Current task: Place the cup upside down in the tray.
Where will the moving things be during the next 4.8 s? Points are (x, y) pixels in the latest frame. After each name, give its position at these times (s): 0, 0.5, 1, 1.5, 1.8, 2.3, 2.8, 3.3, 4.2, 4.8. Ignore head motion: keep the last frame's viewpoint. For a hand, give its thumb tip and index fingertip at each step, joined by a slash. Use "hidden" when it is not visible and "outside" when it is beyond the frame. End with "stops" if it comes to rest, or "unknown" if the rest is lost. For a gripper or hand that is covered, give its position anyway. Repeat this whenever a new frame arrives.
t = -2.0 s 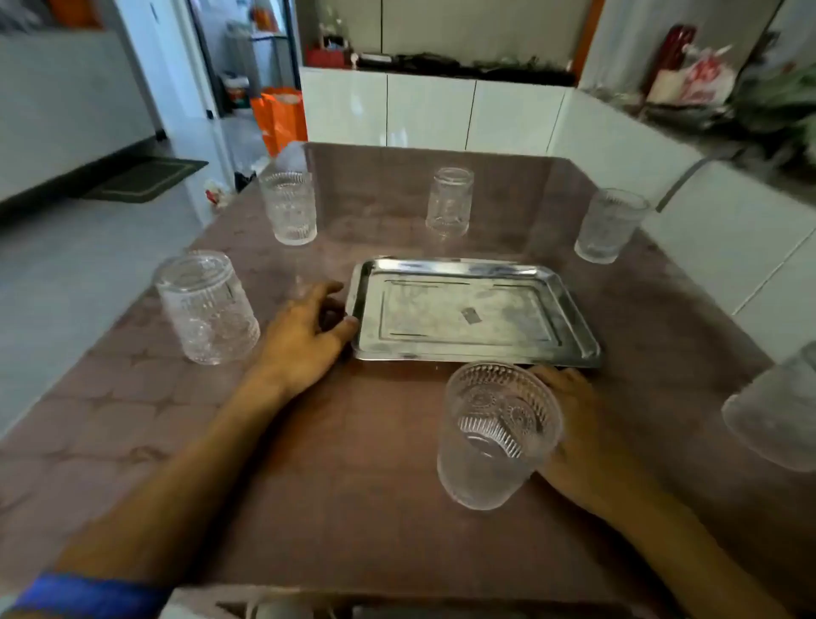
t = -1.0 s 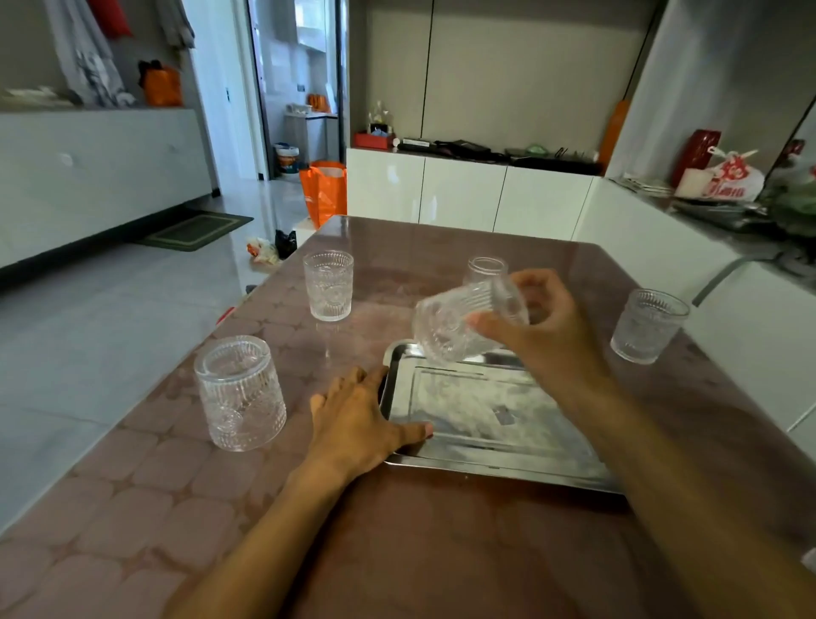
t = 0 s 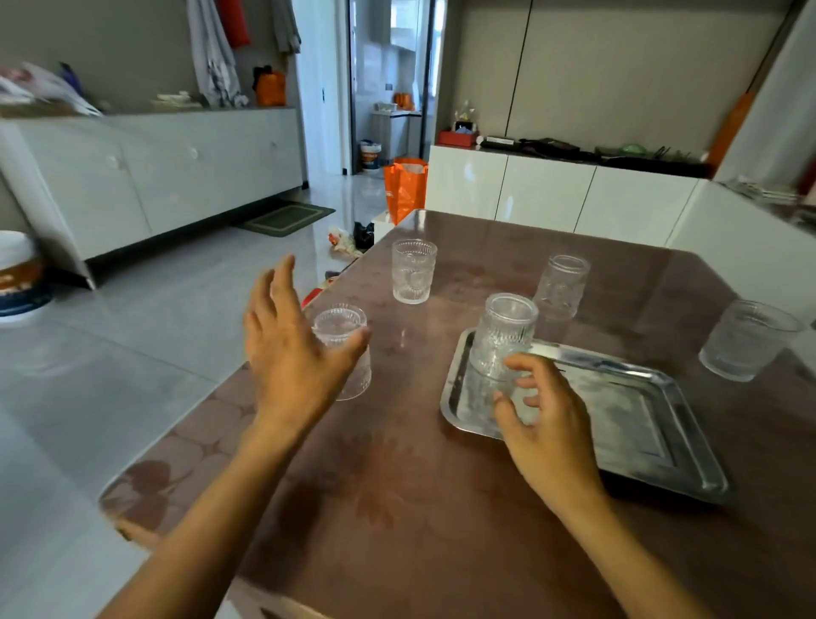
clear ribbed glass cup: (342, 351) (449, 345) (581, 348) (564, 350) (571, 342) stops
clear ribbed glass cup: outside outside outside outside outside outside (716, 387) (631, 361) (639, 357) (639, 357)
clear ribbed glass cup: (412, 271) (412, 271) (412, 271) (412, 271) (412, 271) (412, 271) (412, 271) (412, 271) (411, 271) (479, 327)
left hand: (362, 327)/(297, 265) (487, 384)/(466, 313) (541, 423)/(519, 387) (530, 412)/(517, 401) (566, 437)/(563, 439) (580, 448)/(577, 456) (477, 375)/(470, 343) (461, 381)/(469, 350) (432, 293)/(408, 272) (486, 328)/(446, 279)
right hand: (494, 395)/(503, 363) (454, 391)/(505, 321) (553, 344)/(599, 313) (540, 362)/(586, 325) (662, 444)/(701, 402) outside (666, 399)/(756, 353) (596, 373)/(656, 326) (501, 455)/(491, 443) (567, 402)/(564, 391)

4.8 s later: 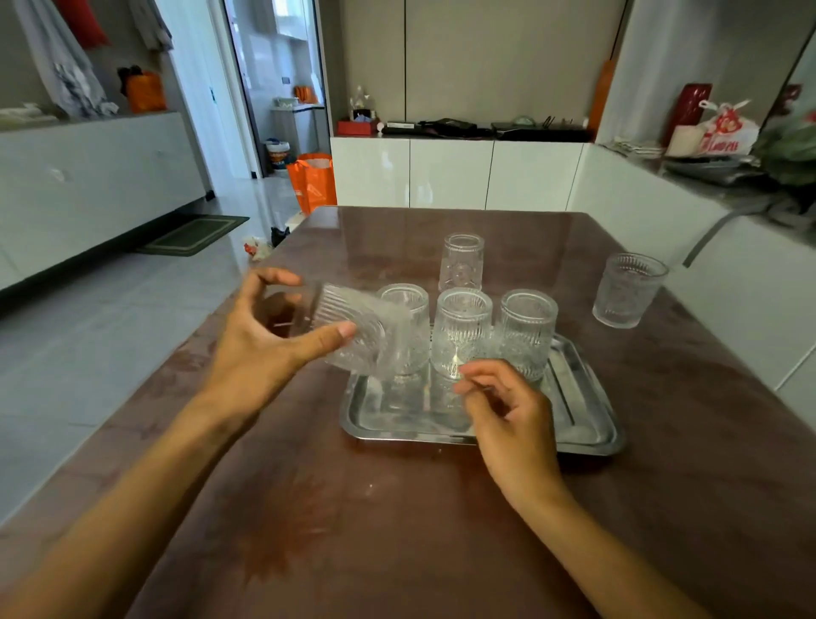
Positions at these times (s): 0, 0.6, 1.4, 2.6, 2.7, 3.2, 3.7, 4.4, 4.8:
clear ribbed glass cup: (353, 332) (396, 376) stops
clear ribbed glass cup: (462, 263) (462, 263) (459, 264) (465, 378) stops
clear ribbed glass cup: (627, 290) (627, 290) (627, 290) (627, 290) (624, 279) (618, 294) (529, 378) (563, 355) (532, 380)
left hand: (351, 334)/(307, 286) (372, 305)/(378, 302) (355, 304)/(372, 308) (410, 339)/(414, 328) (414, 344)/(417, 331) (413, 341)/(416, 331) (565, 453)/(544, 313) (423, 323)/(412, 291) (363, 410)/(361, 327)
right hand: (464, 389)/(458, 379) (510, 363)/(505, 344) (446, 257)/(454, 232) (549, 282)/(558, 271) (597, 286)/(616, 253) (620, 294)/(637, 301) (611, 364)/(552, 361) (534, 400)/(574, 329) (532, 430)/(543, 344)

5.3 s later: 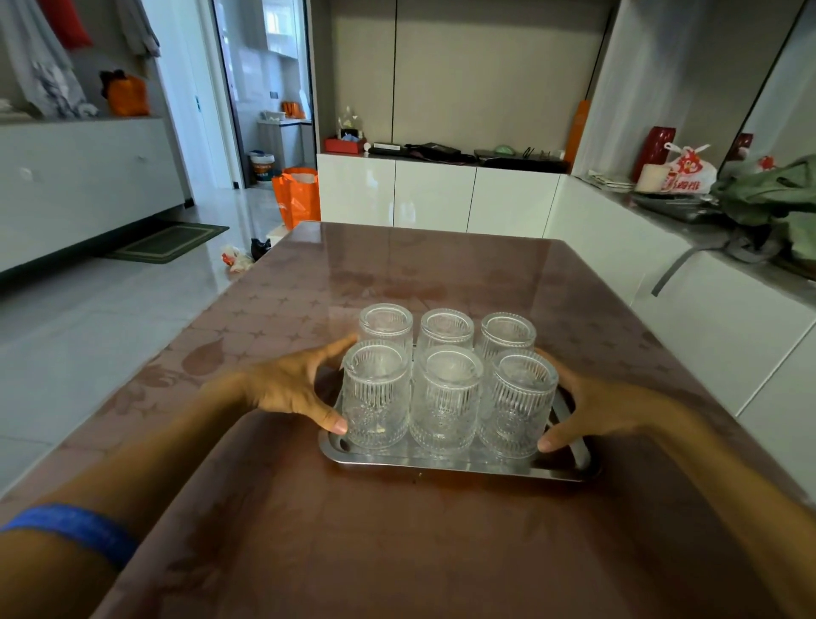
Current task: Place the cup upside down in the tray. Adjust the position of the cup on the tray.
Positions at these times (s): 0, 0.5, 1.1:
left hand: (341, 436)/(353, 339) (352, 442)/(369, 339) (404, 360)/(406, 312)
right hand: (534, 450)/(511, 345) (543, 452)/(513, 351) (446, 366)/(437, 316)

